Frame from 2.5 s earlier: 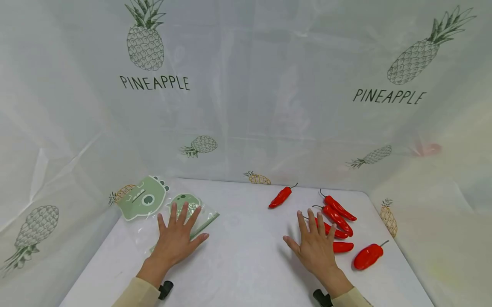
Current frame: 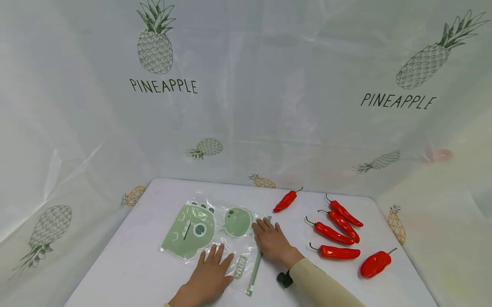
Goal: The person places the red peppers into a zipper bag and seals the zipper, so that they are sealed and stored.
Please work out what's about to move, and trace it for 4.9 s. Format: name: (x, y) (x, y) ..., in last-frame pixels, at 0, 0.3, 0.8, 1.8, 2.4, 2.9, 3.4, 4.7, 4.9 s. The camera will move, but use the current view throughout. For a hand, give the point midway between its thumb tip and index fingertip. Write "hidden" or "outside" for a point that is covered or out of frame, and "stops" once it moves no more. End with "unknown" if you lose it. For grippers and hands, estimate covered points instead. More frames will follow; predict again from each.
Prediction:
left hand: (233, 271) (238, 276) (239, 271) (265, 244) (258, 242) (260, 242) (255, 241) (253, 238) (253, 236)
right hand: (255, 234) (253, 231) (257, 229) (325, 229) (383, 242) (395, 251) (393, 258) (386, 252) (385, 252)

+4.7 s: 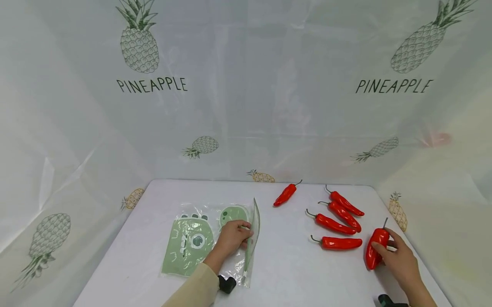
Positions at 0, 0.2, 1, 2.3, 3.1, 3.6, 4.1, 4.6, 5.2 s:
clear zipper bag with green dinosaur print: (212, 242) (212, 242) (213, 241) (213, 241) (217, 240) (223, 228) (224, 236) stops
red pepper: (377, 248) (375, 248) (373, 244) (293, 228) (258, 233) (260, 242) (262, 232) (256, 230) (233, 249)
left hand: (253, 234) (253, 233) (253, 233) (254, 229) (255, 227) (248, 215) (258, 233) (241, 216) (241, 218)
right hand: (387, 241) (387, 241) (384, 236) (296, 219) (257, 221) (257, 232) (262, 222) (255, 222) (256, 218)

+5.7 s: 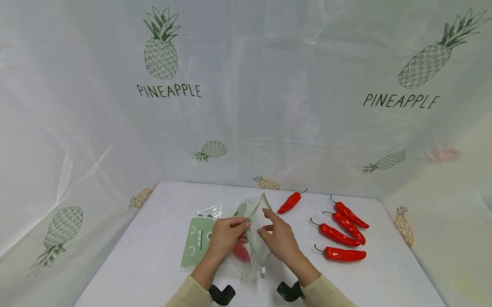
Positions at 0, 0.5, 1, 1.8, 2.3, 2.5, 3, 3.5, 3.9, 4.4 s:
red pepper: (344, 254) (344, 254) (344, 254) (344, 254) (342, 254) (342, 254) (342, 261) (331, 259) (322, 252) (313, 244)
right hand: (262, 222) (275, 220) (304, 222) (337, 239) (341, 247) (342, 249) (337, 253) (328, 249) (322, 244) (315, 236)

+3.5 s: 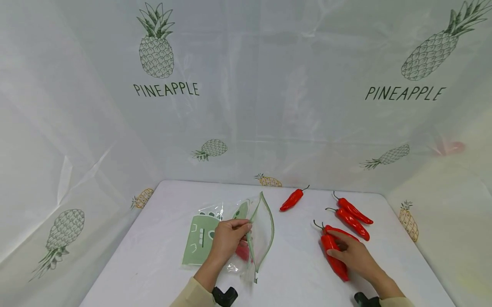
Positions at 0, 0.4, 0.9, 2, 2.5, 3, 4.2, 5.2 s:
clear zipper bag with green dinosaur print: (228, 239) (228, 238) (228, 237) (227, 237) (228, 237) (231, 237) (231, 229) (232, 230)
red pepper: (334, 257) (325, 250) (315, 241) (291, 230) (283, 224) (266, 222) (261, 228) (247, 244)
left hand: (253, 227) (253, 227) (253, 227) (253, 225) (254, 224) (257, 223) (250, 212) (250, 214)
right hand: (331, 246) (325, 242) (318, 233) (294, 220) (287, 213) (269, 211) (262, 220) (263, 216)

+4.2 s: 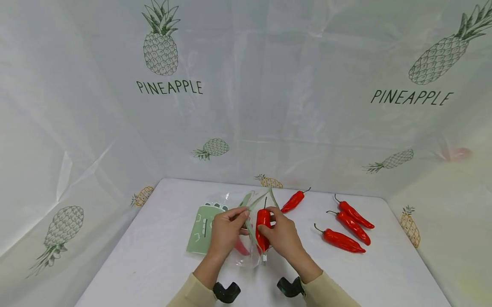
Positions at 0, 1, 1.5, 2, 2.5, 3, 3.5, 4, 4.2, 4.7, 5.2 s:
red pepper: (263, 230) (249, 247) stops
left hand: (251, 214) (251, 216) (252, 217) (254, 220) (254, 222) stops
right hand: (263, 222) (265, 218) (267, 215) (281, 214) (303, 214) (318, 219) (333, 223) (338, 228) (339, 230) (339, 233) (336, 237)

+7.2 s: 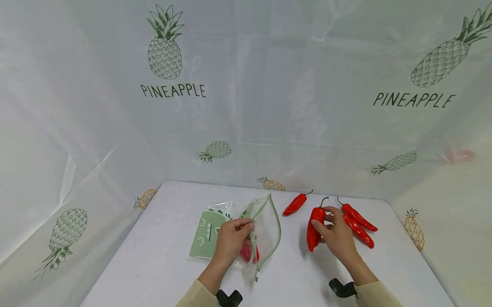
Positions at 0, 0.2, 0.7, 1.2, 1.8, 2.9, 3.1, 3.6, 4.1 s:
red pepper: (315, 229) (313, 228) (304, 225) (289, 225) (266, 231) (264, 235) (265, 234) (256, 239) (257, 240)
right hand: (322, 219) (319, 218) (310, 214) (294, 213) (269, 220) (265, 227) stops

